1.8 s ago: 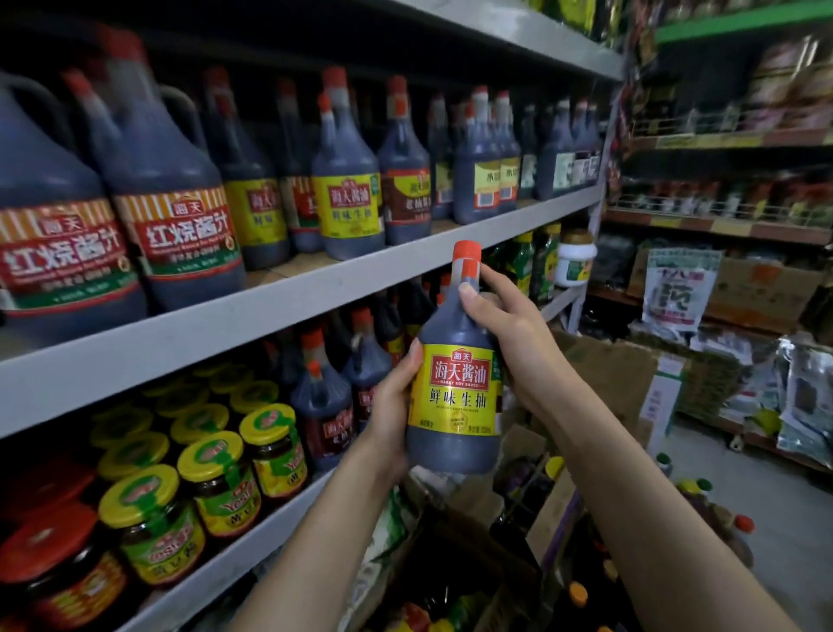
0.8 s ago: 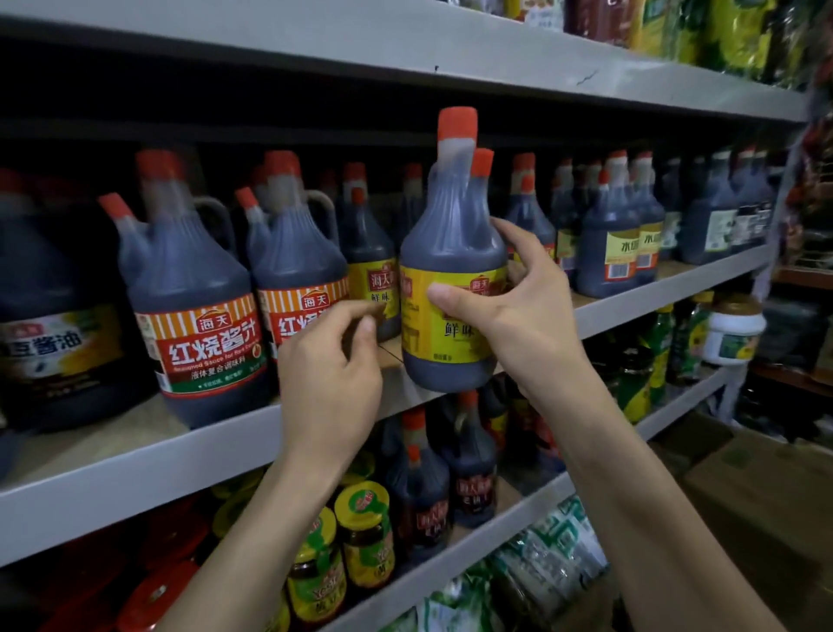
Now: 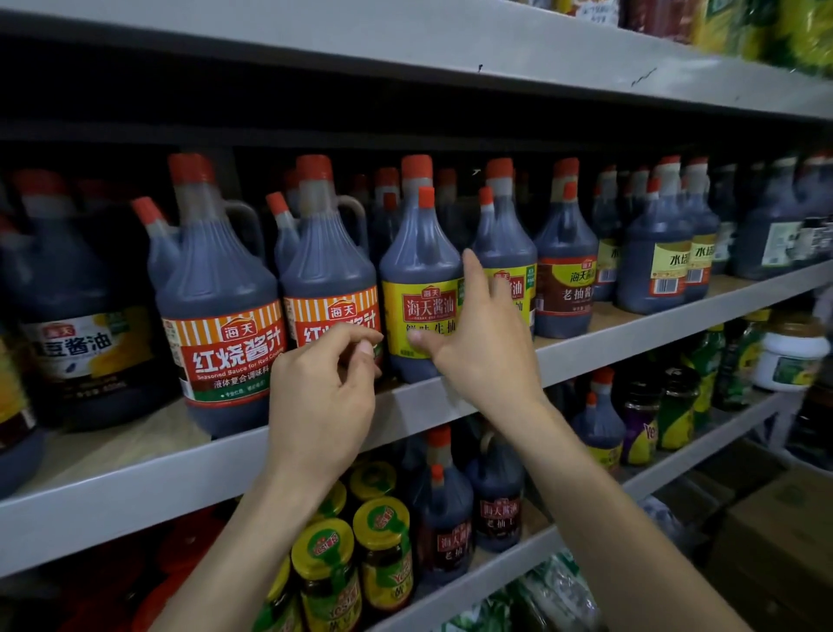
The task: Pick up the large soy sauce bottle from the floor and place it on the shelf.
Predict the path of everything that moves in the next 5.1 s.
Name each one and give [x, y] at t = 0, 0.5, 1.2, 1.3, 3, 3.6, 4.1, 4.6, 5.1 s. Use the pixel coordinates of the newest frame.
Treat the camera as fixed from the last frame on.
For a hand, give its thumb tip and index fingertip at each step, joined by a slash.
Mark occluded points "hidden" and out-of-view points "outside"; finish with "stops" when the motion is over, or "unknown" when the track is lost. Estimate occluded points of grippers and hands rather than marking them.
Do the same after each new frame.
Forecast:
dark soy sauce jug with brown label: hidden hidden outside outside outside outside [562, 520] [303, 570] [549, 501]
left hand: [365, 336]/[381, 333] [393, 346]/[405, 351] outside outside unknown
right hand: [404, 331]/[472, 246] [439, 352]/[477, 297] outside outside outside [676, 564]/[694, 548] [544, 406]/[562, 398] [309, 394]/[328, 378] [527, 355]/[535, 341]

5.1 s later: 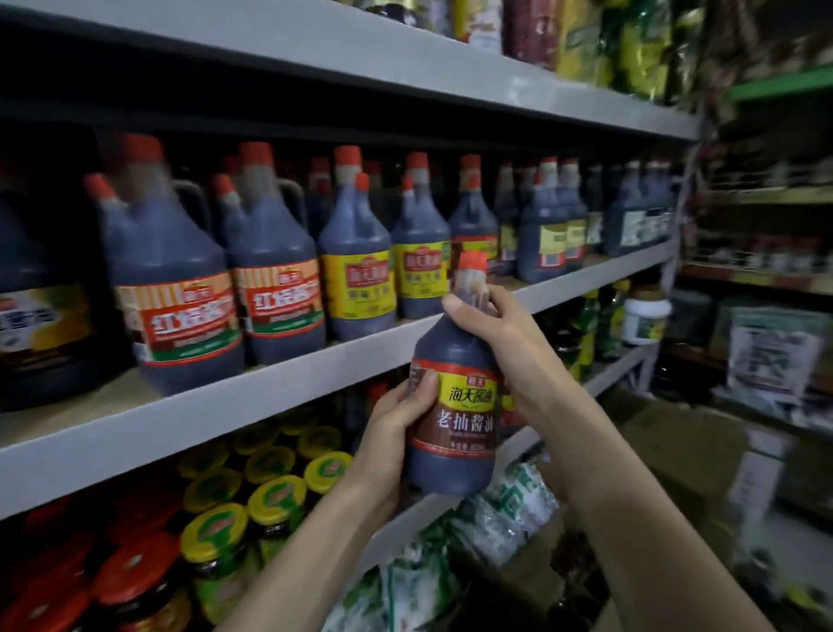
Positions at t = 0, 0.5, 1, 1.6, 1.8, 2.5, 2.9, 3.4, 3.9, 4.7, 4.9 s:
dark soy sauce jug with brown label: [457, 391] [549, 326] [571, 260] [534, 220] [516, 229] [512, 234] stops
left hand: [441, 374]/[465, 371] [538, 313]/[556, 322] [575, 269]/[548, 255] [490, 245]/[510, 244] [485, 254]/[506, 258] [485, 265]/[504, 270] [613, 323]/[604, 328] outside outside outside outside
right hand: [440, 301]/[447, 294] [563, 301]/[557, 289] [574, 275]/[588, 237] [521, 249]/[556, 190] [504, 253]/[534, 197] [505, 253]/[535, 202] [641, 384]/[639, 369] outside outside outside outside

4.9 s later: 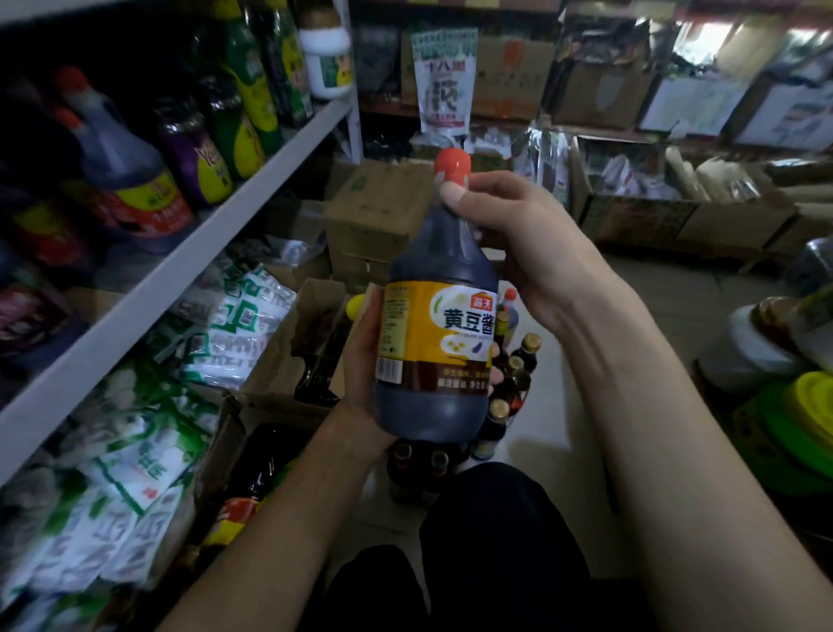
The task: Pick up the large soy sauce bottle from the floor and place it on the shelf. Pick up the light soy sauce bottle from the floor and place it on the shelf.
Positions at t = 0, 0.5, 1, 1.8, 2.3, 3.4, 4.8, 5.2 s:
soy sauce jug with orange and white label: [437, 319] [123, 279] hidden hidden hidden hidden hidden hidden
left hand: [409, 298]/[483, 303] [40, 248]/[151, 222] unknown
right hand: [442, 193]/[446, 197] [37, 229]/[90, 146] unknown

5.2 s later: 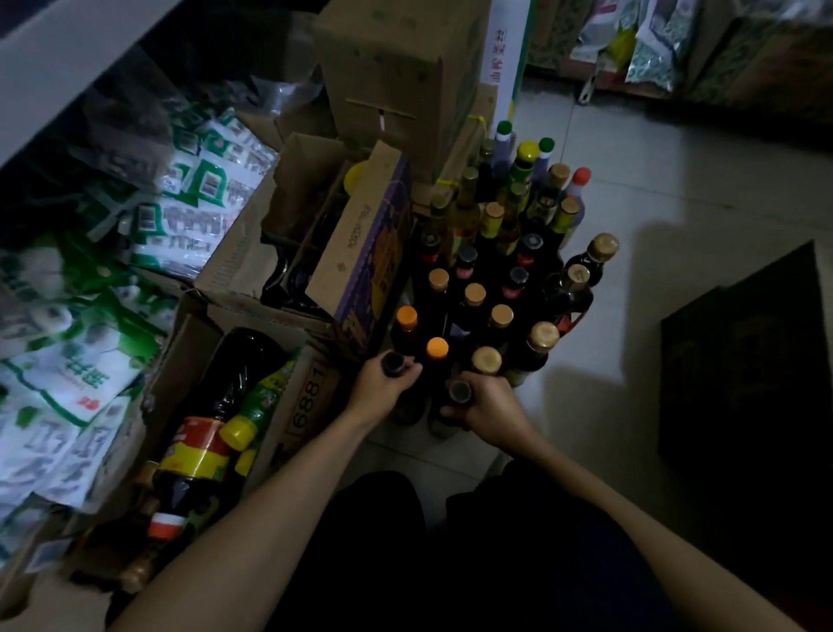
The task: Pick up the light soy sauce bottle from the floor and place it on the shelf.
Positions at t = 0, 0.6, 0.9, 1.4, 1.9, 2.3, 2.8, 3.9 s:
glass soy sauce bottle with white label: [402, 388] [281, 376] outside hidden hidden hidden hidden hidden
glass soy sauce bottle with white label: [450, 409] [477, 370] hidden hidden hidden hidden hidden hidden
left hand: [418, 369]/[413, 369] [279, 145]/[300, 234] unknown
right hand: [441, 410]/[449, 393] [510, 46]/[503, 116] unknown

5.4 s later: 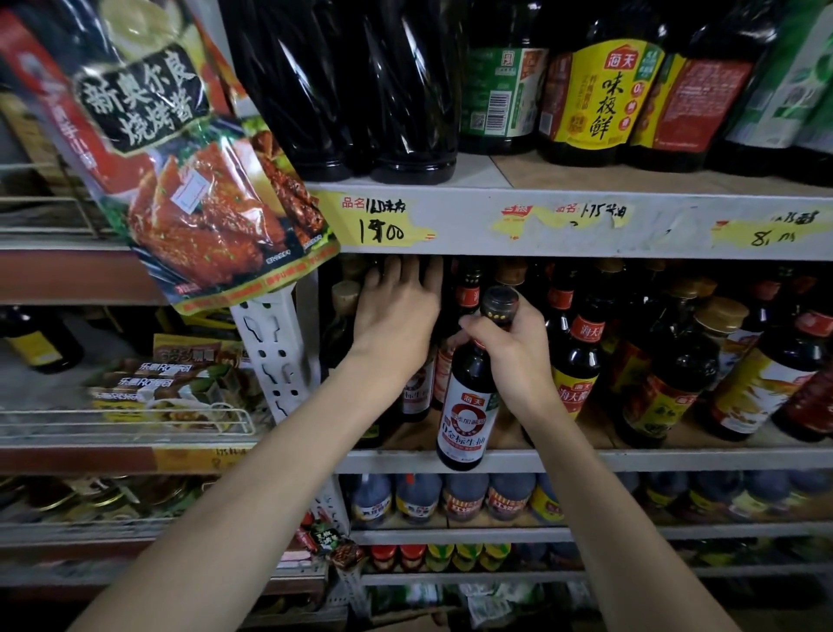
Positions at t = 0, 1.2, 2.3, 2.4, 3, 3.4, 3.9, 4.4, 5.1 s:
glass soy sauce bottle with white label: [414, 381] hidden [388, 316] [388, 316] [388, 316] [388, 316] hidden hidden hidden
glass soy sauce bottle with white label: [471, 388] [446, 383] [424, 371] [426, 369] [411, 368] [412, 383] stops
left hand: [412, 324]/[430, 241] [425, 307]/[428, 258] [402, 421]/[390, 411] [414, 424]/[393, 425] [410, 423]/[392, 439] [417, 426]/[403, 445] outside outside outside
right hand: [465, 316]/[470, 316] [435, 326]/[442, 330] [405, 317]/[424, 295] [405, 335]/[429, 321] [388, 333]/[410, 336] [420, 347]/[442, 327] outside outside outside

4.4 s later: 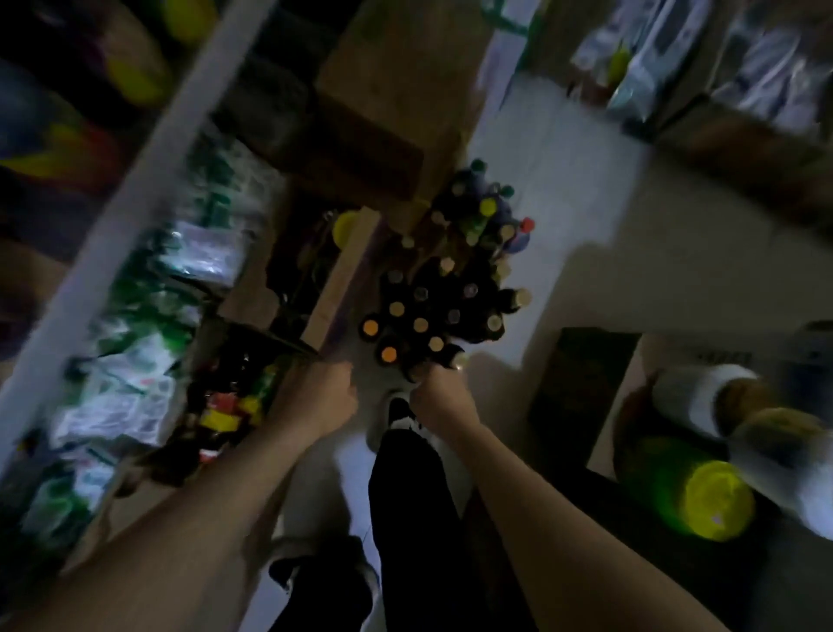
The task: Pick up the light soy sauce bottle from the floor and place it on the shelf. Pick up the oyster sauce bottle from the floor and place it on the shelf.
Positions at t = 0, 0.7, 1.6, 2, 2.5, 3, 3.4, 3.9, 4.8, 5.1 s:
dark sauce bottle with orange cap: [374, 334] [367, 331] [264, 393] hidden hidden hidden hidden hidden hidden hidden
dark sauce bottle with orange cap: [394, 357] [388, 348] [329, 421] hidden hidden hidden hidden hidden hidden hidden
left hand: [352, 384]/[352, 384] [375, 334]/[378, 317] [266, 388]/[255, 342] unknown
right hand: [420, 393]/[419, 393] [386, 348]/[381, 338] [360, 431]/[365, 413] unknown

